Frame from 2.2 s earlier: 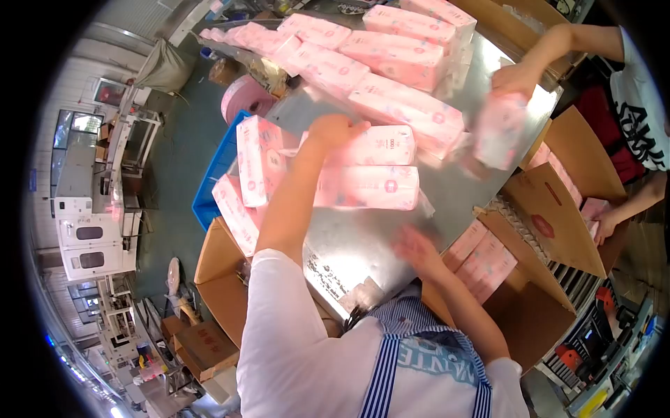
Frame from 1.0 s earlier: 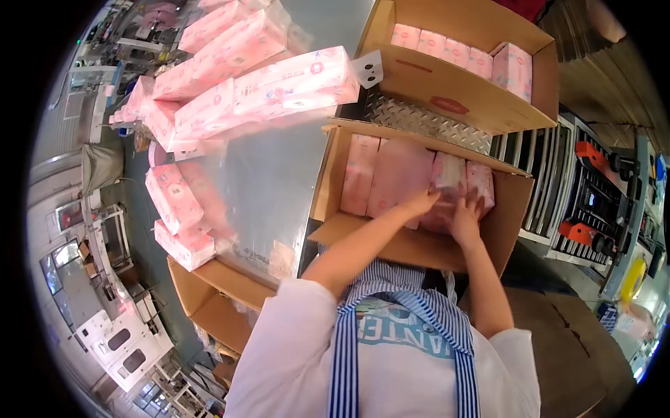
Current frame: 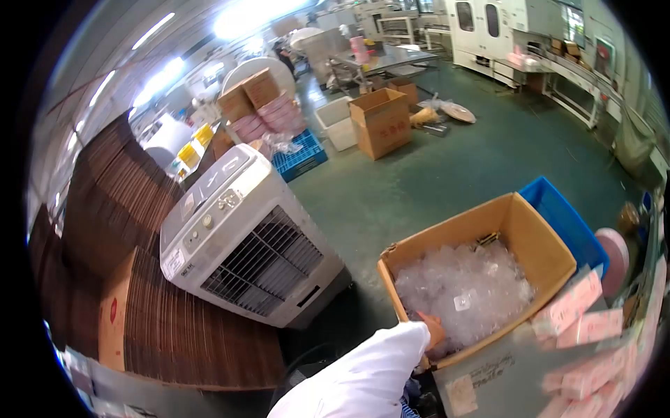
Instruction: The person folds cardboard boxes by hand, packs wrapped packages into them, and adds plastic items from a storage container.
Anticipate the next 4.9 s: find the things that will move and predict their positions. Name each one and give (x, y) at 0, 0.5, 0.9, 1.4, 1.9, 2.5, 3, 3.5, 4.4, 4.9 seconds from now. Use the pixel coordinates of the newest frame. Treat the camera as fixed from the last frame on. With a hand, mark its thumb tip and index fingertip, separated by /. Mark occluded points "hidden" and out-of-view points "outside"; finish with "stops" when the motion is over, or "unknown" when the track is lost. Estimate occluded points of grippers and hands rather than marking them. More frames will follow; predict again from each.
clear plastic hooks: hidden (453, 304) (473, 404) outside outside hidden hidden hidden hidden hidden
pair of pink tissue packs: hidden hidden hidden hidden (559, 405) (559, 405) (543, 395) outside outside outside
left hand: (427, 345)/(432, 332) (433, 320)/(437, 317) (470, 406)/(480, 403) outside outside (522, 354)/(537, 340) (551, 397)/(574, 373) outside outside (579, 397)/(580, 386)
right hand: (472, 384)/(471, 383) (467, 389)/(466, 390) outside outside outside outside outside outside outside outside

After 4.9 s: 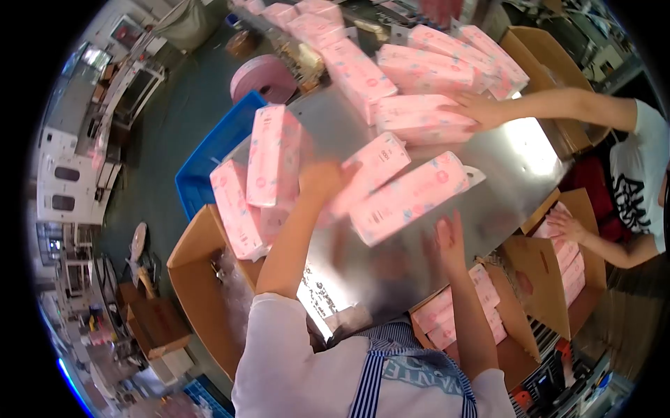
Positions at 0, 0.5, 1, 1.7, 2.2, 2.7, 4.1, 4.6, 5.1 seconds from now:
brown cardboard box: (482, 324) (482, 324) (482, 324) (482, 324) (482, 324) (482, 324) (490, 359) (504, 368) (489, 352)
pair of pink tissue packs: (450, 305) (450, 305) (450, 305) (450, 305) (450, 305) (466, 315) (473, 336) hidden hidden
row of three pink tissue packs: (387, 186) (346, 244) (379, 233) (451, 315) (496, 358) (478, 340) (505, 369) stops
pink tissue pack: hidden hidden hidden hidden hidden hidden (469, 261) (469, 261) (456, 281)
left hand: (352, 170)/(338, 167) (313, 253)/(312, 245) (312, 237)/(322, 235) (398, 301)/(414, 294) (487, 338)/(482, 327) (480, 318)/(484, 312) (458, 320)/(455, 304) (476, 348)/(488, 335) (469, 260)/(470, 243)
right hand: (438, 228)/(447, 215) (371, 140)/(377, 106) (423, 193)/(423, 194) (519, 344)/(520, 328) (508, 380)/(521, 379) (483, 353)/(489, 347) (496, 386)/(504, 386) (477, 391)/(489, 383) (485, 370)/(502, 366)

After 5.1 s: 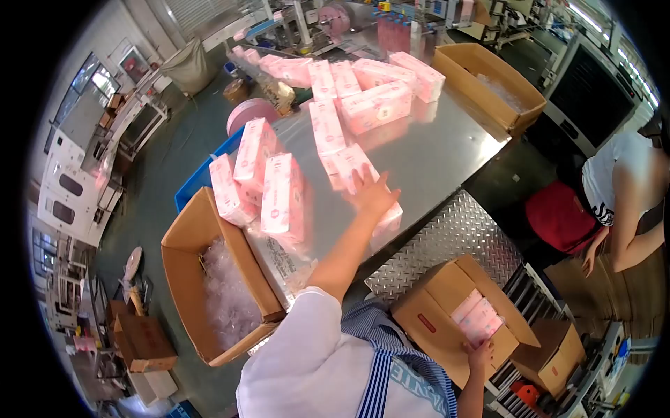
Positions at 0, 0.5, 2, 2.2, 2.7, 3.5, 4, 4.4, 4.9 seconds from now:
brown cardboard box: (461, 319) (461, 319) (562, 351) (564, 357) (573, 366) (565, 388) (565, 388) hidden hidden
pink tissue pack: (366, 185) (300, 206) hidden hidden hidden hidden hidden hidden hidden
left hand: (392, 194)/(389, 179) (313, 236)/(314, 221) (524, 315)/(518, 310) (534, 324)/(529, 310) (553, 350)/(546, 341) (448, 324)/(444, 319) (428, 324)/(426, 322) (431, 352)/(432, 347) outside/(516, 414)
right hand: (464, 346)/(485, 341) (466, 347)/(486, 340) (574, 354)/(578, 355) (571, 359)/(578, 357) (543, 367)/(557, 367) (535, 412)/(544, 411) unknown

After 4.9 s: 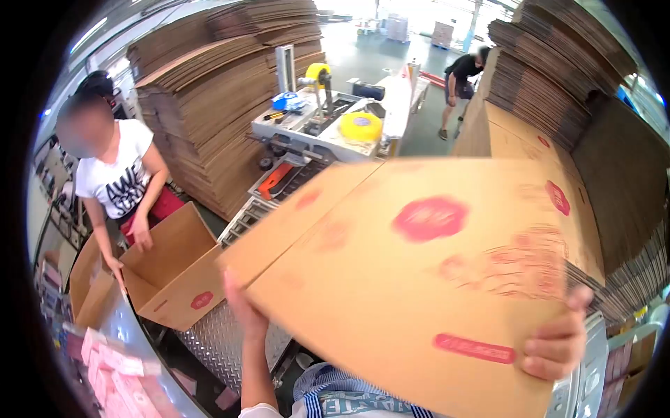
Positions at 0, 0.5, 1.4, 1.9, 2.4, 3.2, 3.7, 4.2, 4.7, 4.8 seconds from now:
pink tissue pack: hidden hidden outside outside outside outside outside outside outside (160, 409)
brown cardboard box: (408, 266) (223, 322) (196, 328) (213, 336) (208, 321) (221, 299) (211, 341) (227, 351) (202, 356) (202, 356)
left hand: (258, 297)/(232, 280) (192, 360)/(184, 360) (154, 359)/(155, 346) (191, 342)/(190, 333) (209, 345)/(204, 344) (182, 339)/(191, 332) (184, 375)/(187, 382) (205, 391)/(200, 387) outside/(167, 415) (161, 409)/(147, 405)
right hand: (522, 347)/(525, 357) (253, 295)/(240, 275) (248, 299)/(250, 293) (248, 339)/(237, 320) (191, 286)/(180, 273) (240, 231)/(241, 242) (252, 280)/(239, 263) (260, 294)/(261, 287) (184, 395)/(182, 386) (169, 396)/(168, 384)

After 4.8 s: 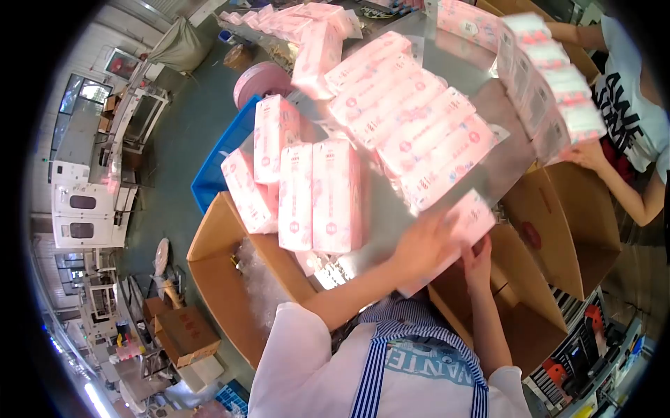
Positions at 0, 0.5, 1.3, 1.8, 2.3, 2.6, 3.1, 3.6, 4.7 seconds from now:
pink tissue pack: (450, 238) (473, 198) (499, 192) (505, 193) (509, 206) (561, 217) (557, 369) (540, 316) hidden
row of five pink tissue packs: (419, 125) (427, 131) (438, 139) (442, 141) (447, 152) (469, 155) (524, 335) (515, 295) (482, 282)
left hand: (451, 242)/(456, 212) (376, 63)/(363, 60) (372, 106)/(366, 97) (395, 89)/(394, 105) (383, 88)/(393, 94) (403, 109)/(411, 118) (510, 248)/(504, 260) (492, 278)/(490, 258) (319, 298)/(317, 292)
right hand: (465, 244)/(477, 231) (488, 199)/(492, 195) (508, 193)/(505, 192) (508, 194)/(503, 194) (501, 213)/(509, 199) (568, 227)/(559, 212) (572, 335)/(562, 333) (536, 306)/(544, 300) (465, 298)/(464, 299)

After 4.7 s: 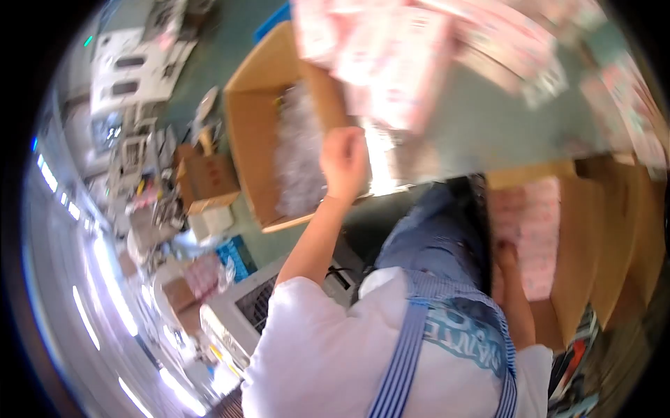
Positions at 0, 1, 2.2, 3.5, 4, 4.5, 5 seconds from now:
row of five pink tissue packs: (526, 235) (530, 252) stops
clear plastic hooks: hidden (297, 151) (558, 243) hidden hidden hidden hidden
pair of pink tissue packs: hidden (411, 64) (411, 64) (477, 99) (582, 167) (539, 223) (551, 230)
left hand: (361, 146)/(361, 138) (296, 151)/(297, 149) (557, 236)/(556, 236) (455, 95)/(439, 73) (540, 167)/(547, 147) (520, 212)/(548, 206) (516, 231)/(532, 220)
right hand: (501, 241)/(499, 241) (509, 230)/(511, 227) (564, 264)/(569, 261) (504, 85)/(514, 71) (561, 228)/(595, 218) (535, 251)/(543, 247) (539, 267)/(537, 265)

